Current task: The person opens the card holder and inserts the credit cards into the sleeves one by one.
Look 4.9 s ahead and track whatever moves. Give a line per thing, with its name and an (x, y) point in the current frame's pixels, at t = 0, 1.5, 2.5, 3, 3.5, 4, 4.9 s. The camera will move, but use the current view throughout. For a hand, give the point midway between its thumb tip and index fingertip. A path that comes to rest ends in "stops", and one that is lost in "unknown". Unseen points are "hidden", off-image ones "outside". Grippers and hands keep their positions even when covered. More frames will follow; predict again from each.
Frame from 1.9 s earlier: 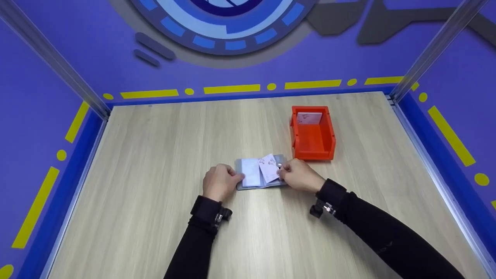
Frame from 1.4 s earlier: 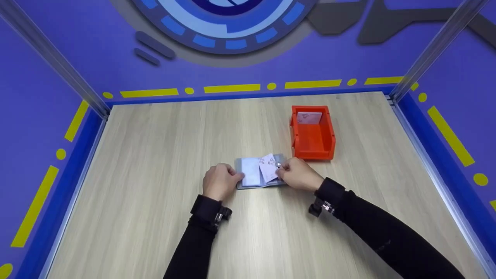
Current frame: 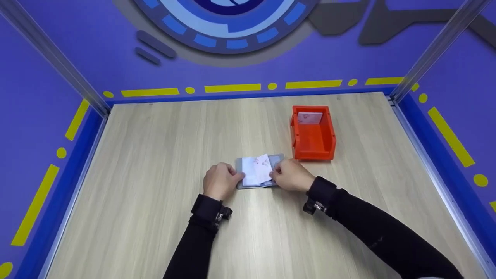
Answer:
right hand: (277, 180) (270, 181) (267, 175) (280, 163) (281, 168) (279, 167) (276, 161)

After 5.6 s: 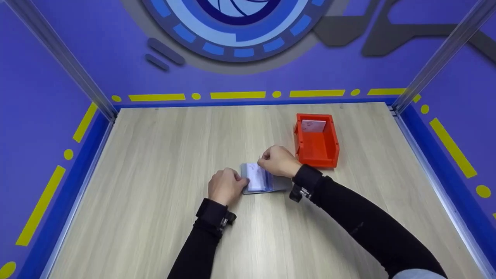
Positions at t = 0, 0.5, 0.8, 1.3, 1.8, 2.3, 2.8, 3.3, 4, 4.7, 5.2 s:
right hand: (265, 168) (257, 172) (255, 172) (273, 154) (304, 133) (325, 125) (327, 119) stops

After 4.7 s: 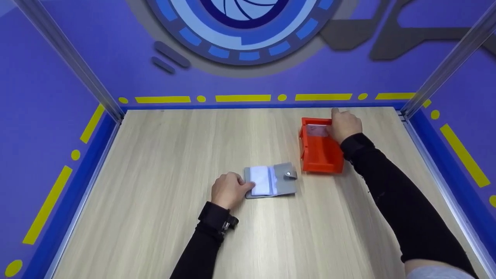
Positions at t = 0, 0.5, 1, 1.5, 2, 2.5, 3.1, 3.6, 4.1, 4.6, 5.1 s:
pale pink patterned card: (319, 130) (319, 129) (318, 127) (317, 117) (290, 149) (277, 171) (278, 178) (277, 179) (273, 179) (269, 179) (267, 179)
right hand: (333, 125) (335, 125) (333, 124) (331, 127) (304, 159) (291, 182) (292, 189) (290, 191) (288, 192) (284, 191) (282, 192)

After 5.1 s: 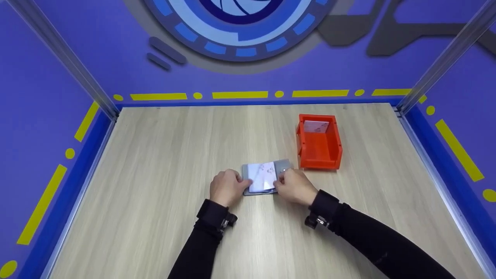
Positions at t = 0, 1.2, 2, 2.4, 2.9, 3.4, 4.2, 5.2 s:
gray card holder: (267, 177) (268, 177) (267, 176) (268, 176) (268, 176) (269, 176) (271, 177) (258, 181)
left hand: (249, 187) (245, 188) (249, 186) (249, 186) (250, 186) (250, 186) (257, 184) (235, 173)
right hand: (280, 189) (271, 189) (277, 174) (293, 167) (291, 178) (297, 167) (291, 166) (251, 171)

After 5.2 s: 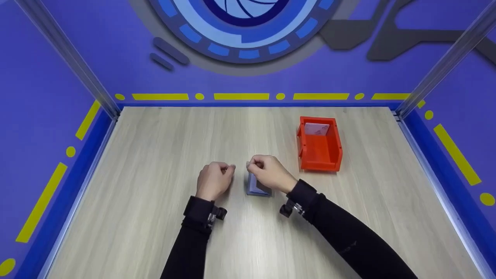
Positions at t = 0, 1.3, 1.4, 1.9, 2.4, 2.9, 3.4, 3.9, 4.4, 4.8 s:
gray card holder: (259, 182) (262, 181) (262, 182) (263, 182) (261, 181) (262, 182) (266, 173) (270, 161) (265, 168) (263, 173)
left hand: (236, 174) (254, 181) (253, 181) (251, 185) (250, 187) (249, 188) (251, 186) stops
right hand: (252, 172) (259, 187) (260, 187) (271, 175) (267, 173) (268, 175) (271, 167) (271, 158) (266, 170) (260, 182)

